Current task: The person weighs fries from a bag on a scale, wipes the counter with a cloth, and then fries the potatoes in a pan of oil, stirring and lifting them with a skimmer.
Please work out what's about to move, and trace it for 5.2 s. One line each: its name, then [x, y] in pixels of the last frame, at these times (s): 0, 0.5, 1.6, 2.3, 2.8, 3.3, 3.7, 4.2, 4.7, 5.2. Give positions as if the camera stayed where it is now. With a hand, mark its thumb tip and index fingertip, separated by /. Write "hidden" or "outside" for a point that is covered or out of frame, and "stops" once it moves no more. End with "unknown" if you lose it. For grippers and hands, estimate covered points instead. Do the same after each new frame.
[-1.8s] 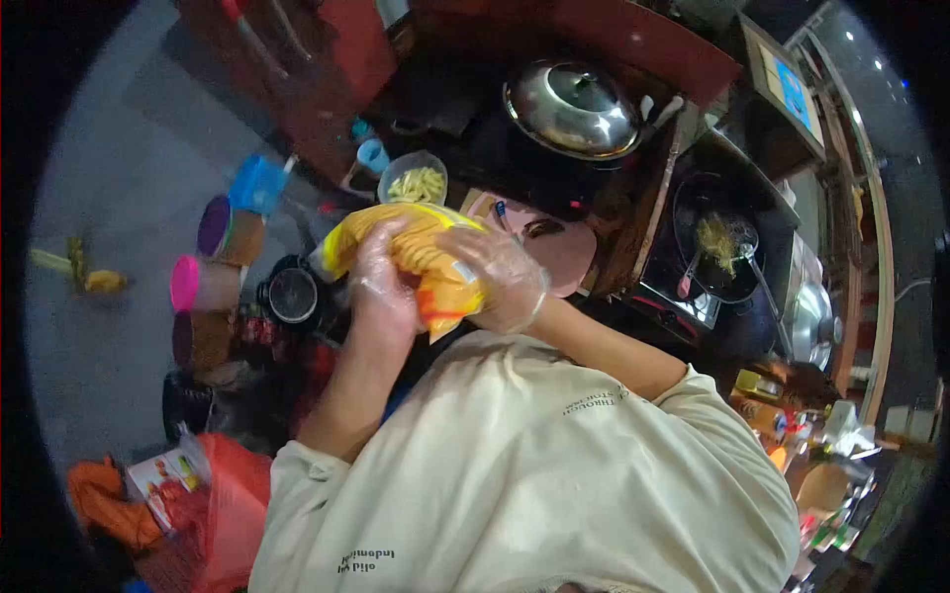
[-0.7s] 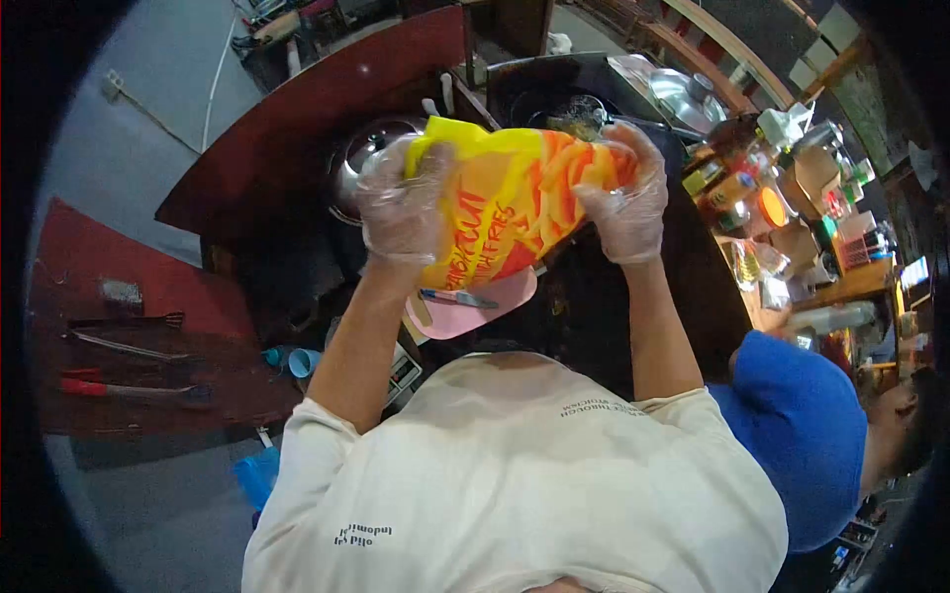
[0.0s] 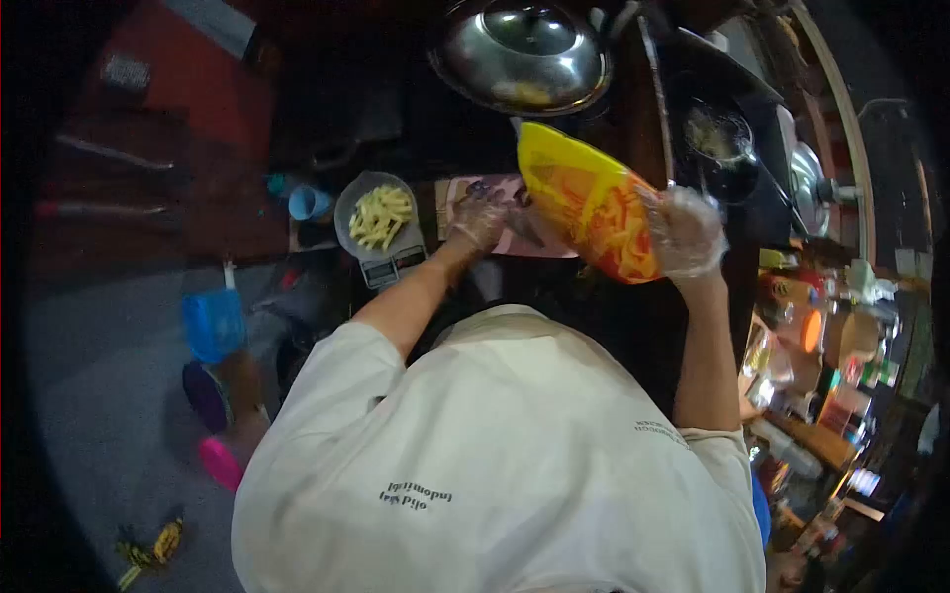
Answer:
yellow bag of frozen fries: [594, 205] [552, 183] [571, 190] [578, 188] [595, 194] [581, 203] [579, 205] [583, 205] [594, 207] [591, 206]
knife with blue handle: [517, 224] [501, 226] [482, 195] [474, 221] stops
left hand: [499, 214]/[507, 202] [488, 244]/[490, 238] [481, 211]/[483, 196] [575, 203]/[574, 197] [589, 230]/[599, 216] [607, 213]/[596, 189] [572, 210]/[570, 182] [596, 203]/[590, 176] [603, 222]/[597, 208] [615, 217]/[617, 201]
right hand: [648, 209]/[660, 212] [602, 177]/[620, 193] [618, 174]/[631, 186] [613, 171]/[624, 182] [620, 158]/[627, 162] [635, 214]/[640, 205] [638, 209]/[644, 201] [632, 201]/[634, 196] [638, 192]/[636, 189] [635, 187]/[636, 187]

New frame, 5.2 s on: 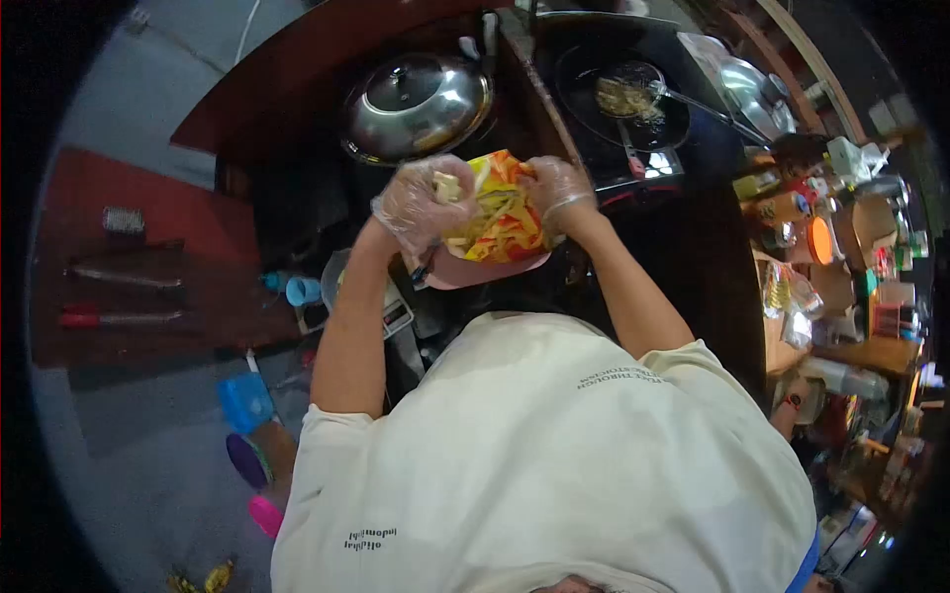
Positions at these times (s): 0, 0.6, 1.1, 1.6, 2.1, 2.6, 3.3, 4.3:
yellow bag of frozen fries: [493, 211] [487, 211] [487, 212] [491, 208] [488, 210] [489, 211] [490, 211] [512, 218]
handful of raw fries: [447, 187] [350, 278] [329, 275] [321, 279] [328, 280] [346, 274] [308, 255] [609, 93]
left hand: [472, 210]/[467, 196] [366, 282]/[347, 264] [338, 275]/[328, 267] [332, 275]/[326, 278] [341, 280]/[335, 282] [344, 273]/[341, 273] [318, 252]/[314, 252] [614, 98]/[594, 85]
right hand: [523, 176]/[530, 175] [518, 178]/[528, 171] [516, 176]/[525, 170] [521, 177]/[528, 173] [518, 178]/[525, 171] [521, 179]/[526, 172] [532, 181]/[538, 171] [553, 188]/[552, 187]

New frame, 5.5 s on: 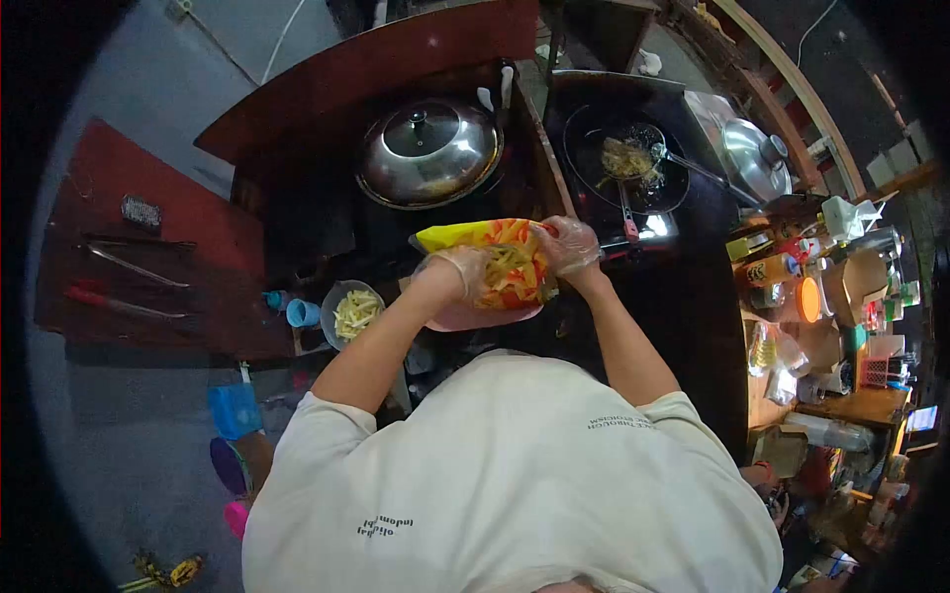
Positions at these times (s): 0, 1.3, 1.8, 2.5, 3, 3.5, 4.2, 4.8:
yellow bag of frozen fries: [497, 262] [490, 244] [498, 232] stops
left hand: [485, 286]/[478, 266] [445, 268]/[444, 259] [364, 364]/[368, 367] [369, 363]/[366, 359] [371, 357]/[367, 358] [333, 291]/[332, 299] [341, 287]/[341, 291] [334, 287]/[341, 293]
right hand: [534, 229]/[544, 231] [528, 254]/[542, 243] [525, 272]/[546, 253] [503, 319]/[517, 308] [490, 333]/[504, 318] [490, 344]/[505, 335] [494, 337]/[512, 334] [485, 340]/[504, 338]

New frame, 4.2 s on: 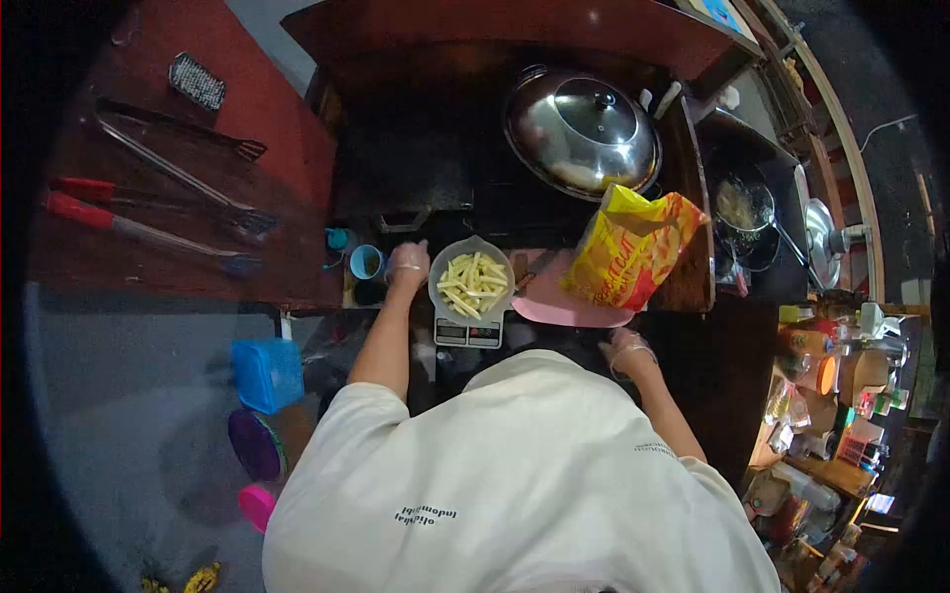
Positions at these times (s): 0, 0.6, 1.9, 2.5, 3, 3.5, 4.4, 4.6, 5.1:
long metal wire skimmer: [782, 234] [782, 234] [782, 234] [782, 234] [782, 234] [782, 234] [799, 248] [802, 255] [802, 255]
spatula with pink handle: [736, 264] [736, 264] [736, 264] [736, 264] [736, 264] [736, 264] [728, 227] [739, 238] [758, 233]
batch of golden fries: [735, 205] [735, 205] [735, 205] [735, 205] [735, 205] [735, 205] [756, 225] [754, 233] [772, 255]
left hand: [426, 242]/[420, 246] [416, 240]/[421, 249] [412, 243]/[418, 243] [430, 297]/[426, 300] [492, 331]/[490, 319] [727, 335]/[741, 311] [724, 238]/[714, 233] [737, 251]/[726, 247] [753, 249]/[747, 245]
right hand: [602, 345]/[614, 344] [595, 347]/[608, 347] [597, 354]/[611, 352] [598, 357]/[609, 350] [609, 363]/[615, 358] [808, 318]/[809, 317] [820, 309]/[817, 306] [813, 314]/[808, 316] [805, 315]/[801, 322]

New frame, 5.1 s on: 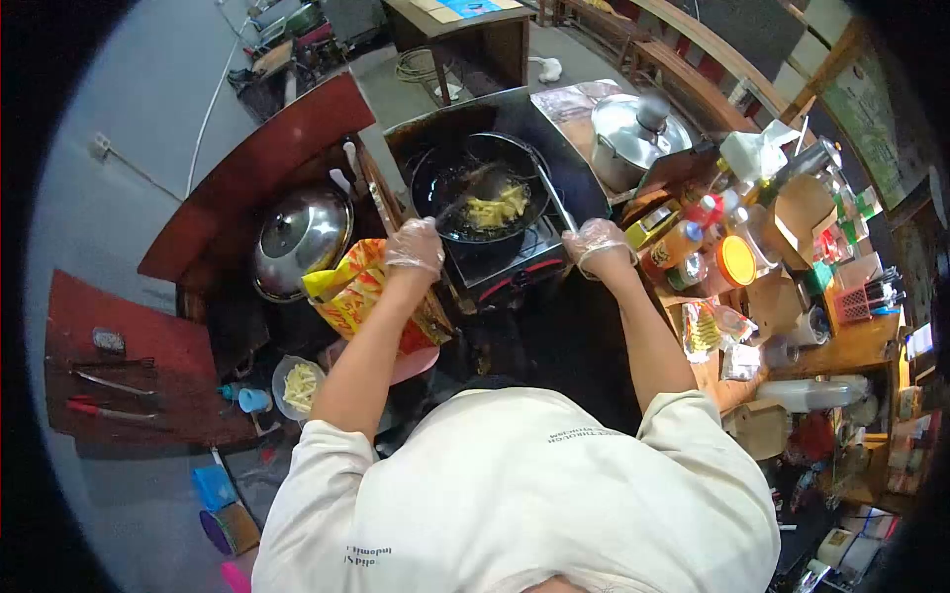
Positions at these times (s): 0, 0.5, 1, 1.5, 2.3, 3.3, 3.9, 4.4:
long metal wire skimmer: [542, 175] [542, 182] [535, 202] [549, 185] [546, 179] [533, 185] stops
spatula with pink handle: [453, 206] [416, 197] [452, 234] [453, 220] [443, 199] [459, 222] [428, 212] [444, 227]
left hand: [427, 233]/[425, 233] [401, 229]/[399, 227] [424, 250]/[416, 250] [435, 231]/[433, 235] [416, 213]/[415, 215] [440, 236]/[441, 239] [389, 240]/[395, 229] [413, 256]/[421, 241]
right hand: [566, 236]/[586, 243] [560, 241]/[579, 249] [560, 262]/[576, 274] [565, 253]/[580, 267] [561, 246]/[576, 261] [559, 253]/[569, 277] [566, 243]/[584, 253] [563, 236]/[576, 253]

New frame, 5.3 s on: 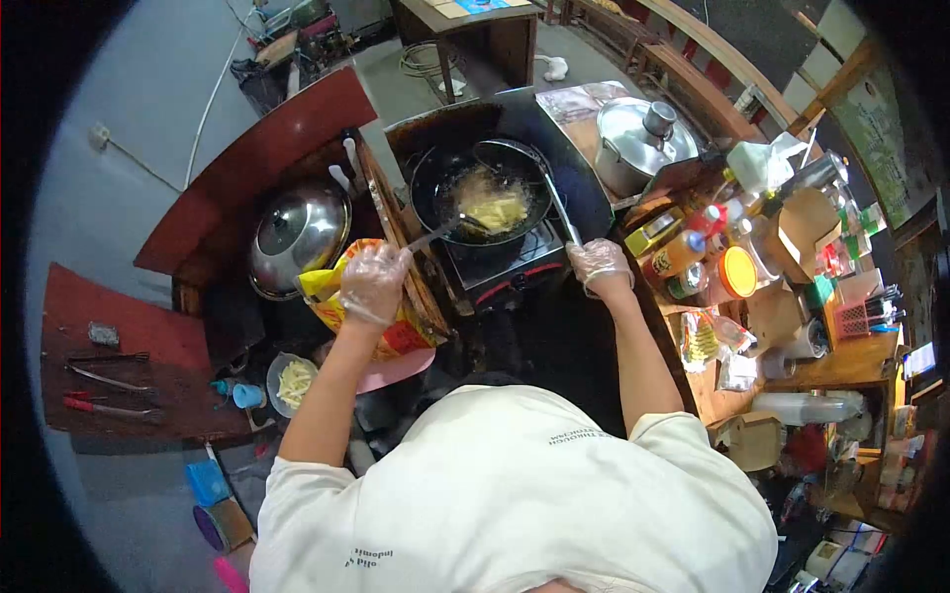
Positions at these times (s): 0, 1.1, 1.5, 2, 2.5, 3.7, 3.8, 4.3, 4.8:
yellow bag of frozen fries: [341, 296] [341, 296] [362, 307] [367, 308] [374, 311] [285, 358] [253, 470] [350, 581] [389, 577]
long metal wire skimmer: [548, 181] [534, 171] [505, 173] [504, 170] [534, 168] [507, 179] [450, 210] hidden hidden
spatula with pink handle: [432, 236] [432, 222] [455, 242] [455, 242] [455, 242] [455, 242] [455, 242] hidden hidden
left hand: [398, 266]/[407, 249] [412, 234]/[400, 230] [369, 303]/[329, 262] [350, 289]/[346, 286] [369, 304]/[351, 304] [256, 389]/[250, 400] [231, 492]/[228, 491] outside [368, 588]/[365, 588]
right hand: [569, 247]/[585, 257] [561, 246]/[573, 257] [541, 243]/[559, 251] [559, 229]/[573, 235] [619, 188]/[628, 182] [538, 170]/[535, 152] [474, 207]/[464, 196] [331, 324]/[318, 324] [309, 401]/[295, 405]

